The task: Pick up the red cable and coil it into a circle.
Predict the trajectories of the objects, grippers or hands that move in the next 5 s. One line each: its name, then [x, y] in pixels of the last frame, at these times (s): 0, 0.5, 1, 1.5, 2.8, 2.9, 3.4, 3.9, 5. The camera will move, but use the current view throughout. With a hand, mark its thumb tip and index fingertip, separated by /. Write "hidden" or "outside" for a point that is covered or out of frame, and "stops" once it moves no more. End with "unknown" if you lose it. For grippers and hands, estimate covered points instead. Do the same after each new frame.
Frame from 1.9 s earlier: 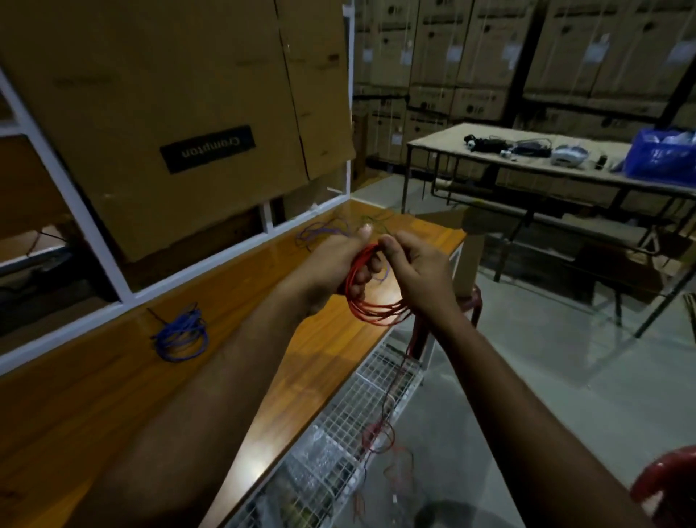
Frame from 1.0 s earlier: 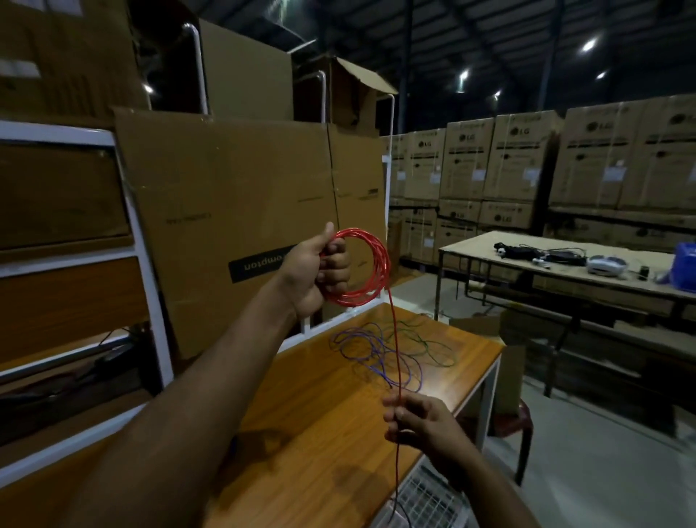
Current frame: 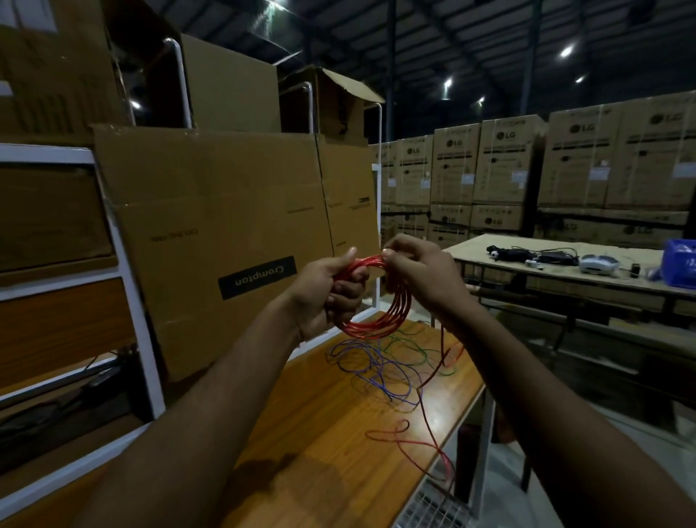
red cable: [375, 298] [353, 272] [352, 269] [344, 275] [347, 291] [346, 299] [339, 317] [316, 270] [344, 299]
left hand: [354, 251]/[356, 279] [322, 231]/[323, 255] [319, 231]/[325, 255] [313, 239]/[319, 262] [327, 248]/[339, 279] [327, 251]/[340, 279] [328, 270]/[309, 295] [284, 234]/[277, 263] [317, 252]/[321, 284]
right hand: [385, 247]/[382, 258] [402, 381]/[394, 390] [365, 341]/[364, 363] [423, 301]/[410, 303] [348, 267]/[362, 251] [352, 272]/[358, 257] [338, 273]/[346, 292] [369, 411]/[362, 414] [352, 238]/[361, 264]

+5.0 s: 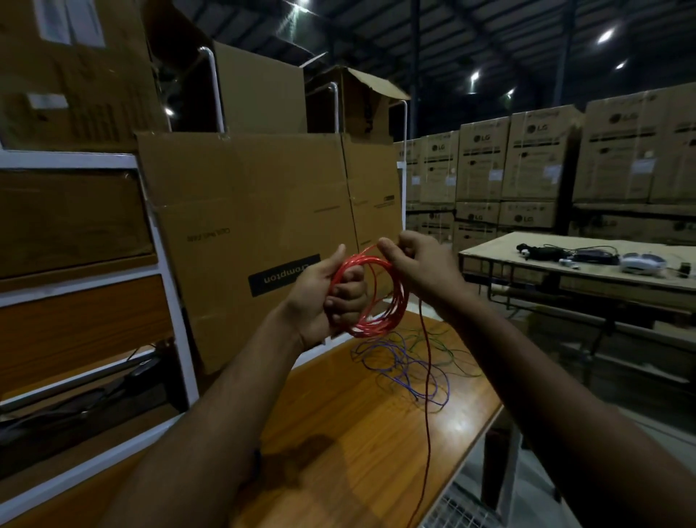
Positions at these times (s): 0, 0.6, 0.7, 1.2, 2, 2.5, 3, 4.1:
red cable: [372, 296] [362, 290] [361, 293] [332, 266] [366, 303] [337, 270] [336, 275] [329, 266]
left hand: [346, 249]/[350, 281] [332, 248]/[335, 278] [334, 252]/[333, 282] [299, 236]/[297, 259] [343, 256]/[350, 283] [303, 235]/[297, 260] [307, 243]/[309, 267] [296, 233]/[290, 257]
right hand: [381, 235]/[389, 261] [375, 247]/[368, 279] [372, 250]/[370, 281] [390, 404]/[372, 386] [359, 255]/[362, 251] [393, 318]/[405, 340] [374, 379]/[374, 369] [395, 366]/[390, 367]

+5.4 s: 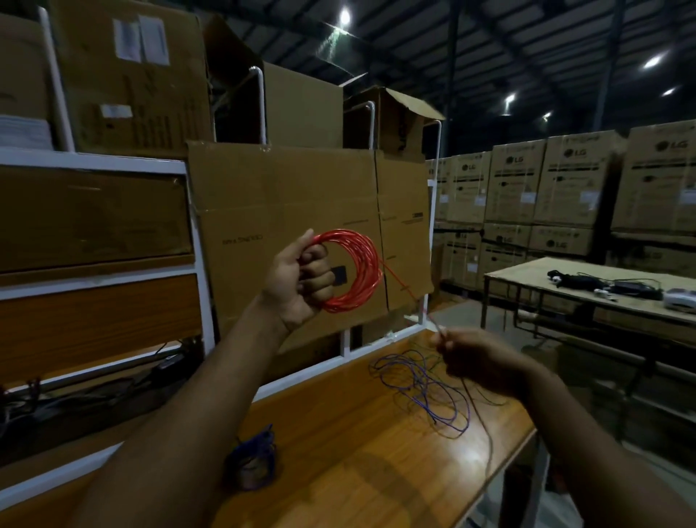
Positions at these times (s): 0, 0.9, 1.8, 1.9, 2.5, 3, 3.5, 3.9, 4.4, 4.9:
red cable: [347, 271] [399, 318] [354, 280] [356, 286] [381, 325] [342, 297] [357, 322] [344, 304] [342, 302] [340, 311]
left hand: [313, 232]/[307, 259] [376, 260]/[378, 298] [325, 237]/[324, 266] [328, 242]/[329, 271] [361, 271]/[350, 303] [317, 253]/[306, 280] [342, 278]/[327, 305] [321, 261]/[311, 289] [315, 265]/[309, 294] [329, 268]/[335, 297]
right hand: [441, 336]/[428, 345] [379, 263]/[403, 264] [384, 382]/[381, 384] [373, 398]/[359, 392] [370, 272]/[372, 267] [420, 312]/[397, 301] [417, 278]/[414, 268] [395, 340]/[384, 344] [425, 308]/[417, 311] [343, 331]/[322, 301]

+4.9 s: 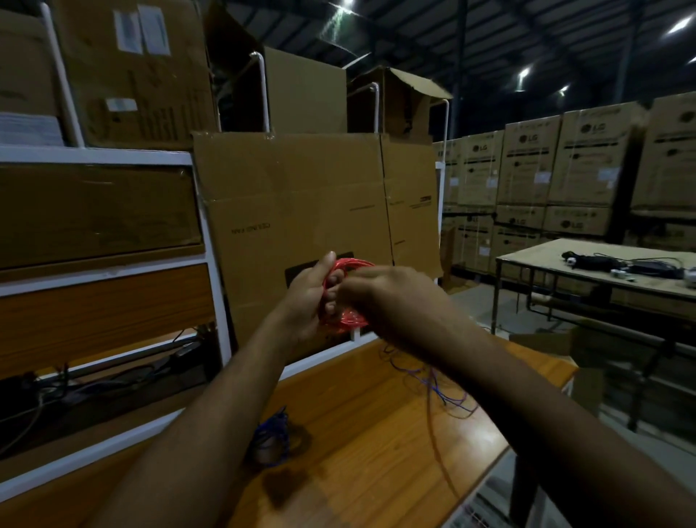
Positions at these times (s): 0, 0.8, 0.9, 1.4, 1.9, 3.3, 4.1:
red cable: [346, 294] [336, 274] [338, 273] [363, 327] [377, 306] [444, 398] [385, 510]
left hand: [334, 253]/[341, 281] [309, 237]/[303, 262] [309, 236]/[306, 260] [357, 276]/[362, 290] [355, 258]/[349, 289] [412, 354]/[434, 394] [361, 439]/[369, 479]
right hand: [348, 313]/[327, 285] [395, 356]/[383, 356] [402, 371]/[381, 359] [335, 299]/[331, 284] [391, 260]/[402, 275] [468, 356]/[446, 369] [394, 471]/[389, 480]

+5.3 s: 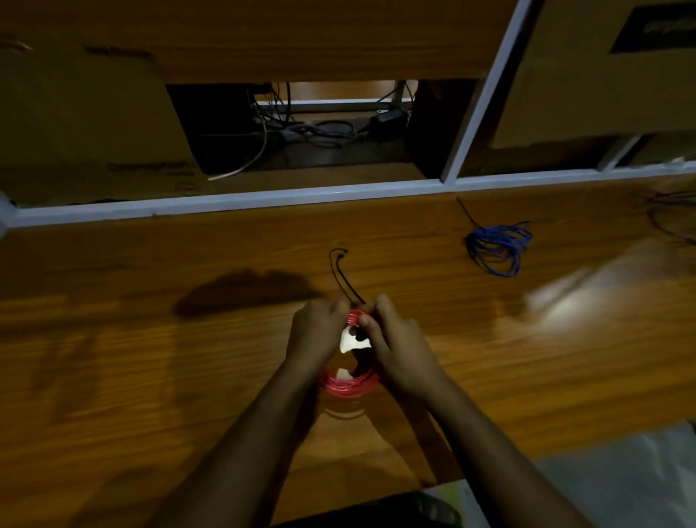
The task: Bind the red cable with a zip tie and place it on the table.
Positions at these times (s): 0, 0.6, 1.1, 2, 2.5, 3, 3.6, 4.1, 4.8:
red cable: [350, 357] [312, 306] [327, 310] [410, 366] [503, 390] [544, 405] [543, 409] [547, 415] [558, 435]
black zip tie: [347, 279] [333, 263] [360, 272] [417, 305] [495, 346] [538, 391] [545, 374] [580, 374] [578, 366]
left hand: [342, 295]/[342, 327] [293, 263]/[297, 285] [309, 259]/[314, 289] [395, 298]/[396, 329] [490, 319]/[492, 342] [541, 332]/[545, 344] [543, 333]/[555, 347] [539, 344]/[543, 345] [552, 357]/[566, 366]
right hand: [360, 315]/[360, 321] [341, 251]/[338, 259] [370, 266]/[371, 262] [444, 264]/[445, 259] [512, 308]/[516, 301] [552, 333]/[546, 324] [556, 418]/[559, 393] [613, 400]/[625, 390] [607, 376]/[606, 381]

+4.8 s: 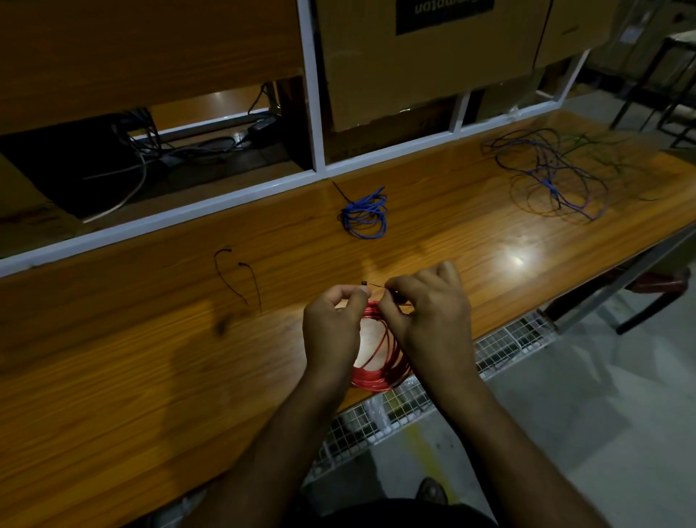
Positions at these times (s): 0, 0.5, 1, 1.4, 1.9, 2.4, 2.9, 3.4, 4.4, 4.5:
red cable: [376, 347] [376, 348] [377, 341] [381, 336] [383, 343] [374, 336] [356, 330] [347, 329] [389, 243] [407, 220]
black zip tie: [374, 287] [374, 288] [391, 299] [378, 290] [376, 289] [373, 275] [356, 282] [330, 270] [394, 194] [409, 173]
left hand: [363, 288]/[372, 291] [368, 286]/[375, 290] [382, 283]/[390, 287] [376, 278]/[382, 280] [370, 284]/[376, 286] [354, 267]/[365, 292] [333, 268]/[343, 292] [313, 269]/[327, 293] [375, 248]/[373, 237] [395, 226]/[384, 216]
right hand: [387, 287]/[392, 293] [383, 285]/[391, 293] [380, 282]/[382, 279] [378, 265]/[384, 271] [377, 258]/[381, 265] [394, 232]/[392, 239] [358, 261]/[360, 265] [347, 250]/[350, 246] [406, 236]/[412, 229] [426, 213]/[430, 206]

